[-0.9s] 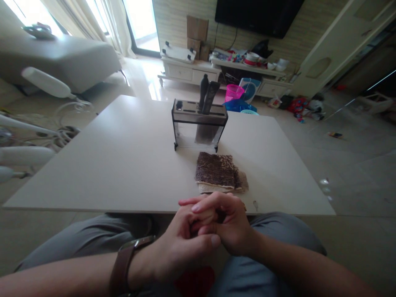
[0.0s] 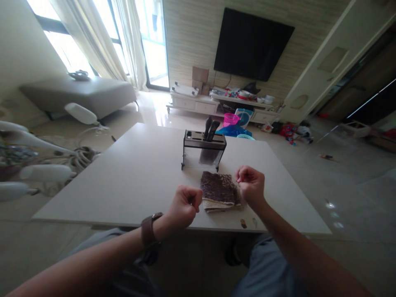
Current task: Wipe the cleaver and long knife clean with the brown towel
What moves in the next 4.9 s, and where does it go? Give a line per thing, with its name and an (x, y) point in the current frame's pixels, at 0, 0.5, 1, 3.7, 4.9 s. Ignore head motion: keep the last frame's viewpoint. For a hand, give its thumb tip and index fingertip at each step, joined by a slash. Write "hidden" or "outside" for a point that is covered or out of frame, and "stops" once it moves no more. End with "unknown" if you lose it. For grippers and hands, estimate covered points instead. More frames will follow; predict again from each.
black-handled sharpening steel rod: (206, 136) (205, 135) (211, 96) (202, 150) (207, 162)
brown and beige towel: (220, 191) (220, 191) (220, 191) (217, 191) (217, 168)
left hand: (191, 210)/(192, 212) (180, 189)/(184, 191) (182, 185)/(184, 183) (196, 189)/(196, 188) (202, 192)/(196, 196)
right hand: (241, 184)/(243, 183) (207, 127)/(206, 120) (215, 67)/(214, 55) (224, 186)/(225, 188) (226, 172)/(221, 167)

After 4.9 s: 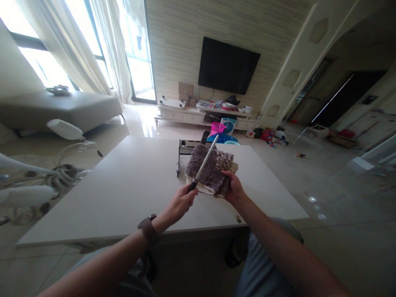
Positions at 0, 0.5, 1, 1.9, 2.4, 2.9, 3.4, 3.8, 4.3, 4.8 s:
black-handled sharpening steel rod: (203, 165) (207, 165) (227, 169) (218, 184) (220, 186) (225, 187) (220, 187) (225, 191) (221, 187) (223, 191)
brown and beige towel: (211, 169) hidden hidden (221, 180) (222, 183) (241, 175) (220, 187) (235, 178) (222, 187) (229, 181)
left hand: (201, 190)/(195, 195) (211, 185)/(203, 192) (229, 192)/(217, 195) (217, 209)/(214, 208) (219, 211)/(214, 210) (219, 205)/(211, 213) (219, 217)/(214, 212) (223, 215)/(216, 215) (220, 210)/(215, 212) (222, 213)/(214, 215)

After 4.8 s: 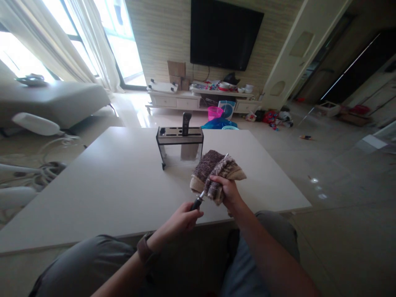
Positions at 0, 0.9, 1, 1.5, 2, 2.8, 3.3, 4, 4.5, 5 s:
black-handled sharpening steel rod: (209, 186) (203, 180) (203, 180) (203, 180) (207, 184) (210, 186) (206, 183) (207, 190) (205, 198) (209, 187)
brown and beige towel: (216, 173) (202, 185) (202, 186) (202, 185) (212, 179) (220, 172) (206, 184) (215, 177) (228, 170) (215, 178)
left hand: (204, 213)/(196, 215) (197, 210)/(194, 210) (199, 211)/(197, 211) (201, 211)/(200, 210) (201, 217)/(197, 215) (201, 218)/(196, 216) (201, 214)/(203, 211) (196, 223)/(195, 221) (190, 228)/(190, 226) (198, 221)/(196, 217)
right hand: (211, 177)/(216, 174) (194, 196)/(197, 190) (195, 195)/(198, 190) (195, 195)/(198, 190) (205, 183)/(209, 180) (217, 175)/(220, 175) (200, 189)/(203, 186) (210, 181)/(214, 178) (225, 171)/(229, 171) (211, 180)/(213, 178)

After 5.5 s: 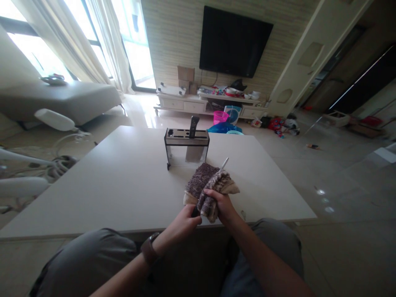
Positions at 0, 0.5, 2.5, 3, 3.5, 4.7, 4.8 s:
brown and beige towel: (210, 187) (210, 187) (214, 186) (218, 184) (212, 186) (211, 186) (215, 183)
right hand: (205, 190)/(206, 188) (204, 190)/(206, 189) (212, 185)/(214, 186) (214, 183)/(216, 182) (207, 188)/(209, 186) (202, 193)/(207, 189) (208, 188)/(213, 184)

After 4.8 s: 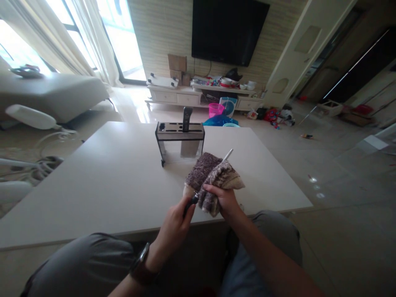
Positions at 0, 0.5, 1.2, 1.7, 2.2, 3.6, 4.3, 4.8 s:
black-handled sharpening steel rod: (206, 184) (209, 188) (204, 184) (212, 197) (203, 189) (201, 186) (201, 189) (207, 194)
brown and beige towel: (212, 179) (248, 162) (208, 179) (250, 160) (213, 176) (234, 166) (206, 182) (224, 170)
left hand: (194, 206)/(195, 207) (194, 206)/(193, 214) (197, 205)/(196, 214) (204, 214)/(202, 217) (194, 204)/(197, 222) (190, 201)/(193, 216) (193, 202)/(192, 218) (196, 208)/(198, 222)
right hand: (204, 184)/(210, 179) (241, 162)/(244, 162) (201, 187)/(206, 182) (244, 161)/(248, 161) (207, 186)/(210, 181) (228, 168)/(231, 166) (198, 192)/(203, 186) (216, 175)/(222, 171)

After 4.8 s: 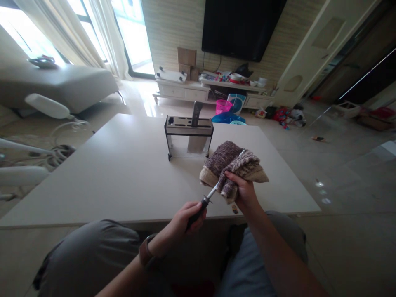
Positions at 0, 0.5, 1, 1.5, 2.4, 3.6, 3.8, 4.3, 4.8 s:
black-handled sharpening steel rod: (214, 191) (212, 191) (210, 190) (208, 189) (214, 191) (214, 193) (212, 192) (207, 190) (205, 190)
brown and beige towel: (233, 167) (228, 170) (223, 173) (218, 177) (238, 164) (236, 167) (230, 170) (213, 180) (210, 182)
right hand: (225, 172)/(230, 169) (221, 175)/(226, 172) (216, 178)/(221, 176) (210, 182)/(214, 178) (231, 168)/(237, 166) (230, 169)/(234, 167) (224, 172)/(228, 171) (207, 184)/(210, 181) (204, 186)/(206, 183)

